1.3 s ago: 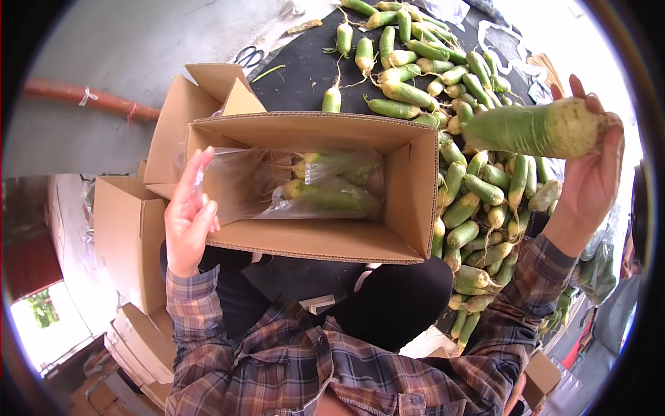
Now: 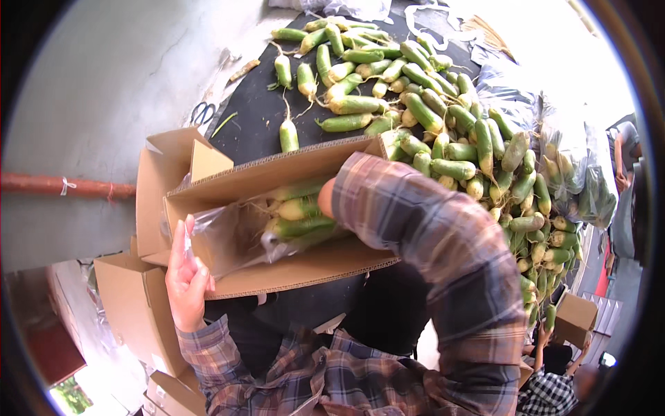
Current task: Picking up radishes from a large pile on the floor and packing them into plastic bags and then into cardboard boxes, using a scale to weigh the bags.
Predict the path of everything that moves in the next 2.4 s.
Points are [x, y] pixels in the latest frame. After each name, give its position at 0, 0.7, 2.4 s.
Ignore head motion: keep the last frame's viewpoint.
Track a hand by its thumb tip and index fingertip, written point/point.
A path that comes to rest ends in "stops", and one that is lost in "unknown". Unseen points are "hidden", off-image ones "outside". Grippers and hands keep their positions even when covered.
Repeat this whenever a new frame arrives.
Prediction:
thick green radish with pale end: [356, 104] [356, 104] [409, 86]
left hand: [204, 269]/[179, 221] [180, 271]/[158, 239] [200, 264]/[172, 222]
right hand: [235, 206]/[238, 191] [365, 254]/[367, 247] [414, 102]/[414, 71]

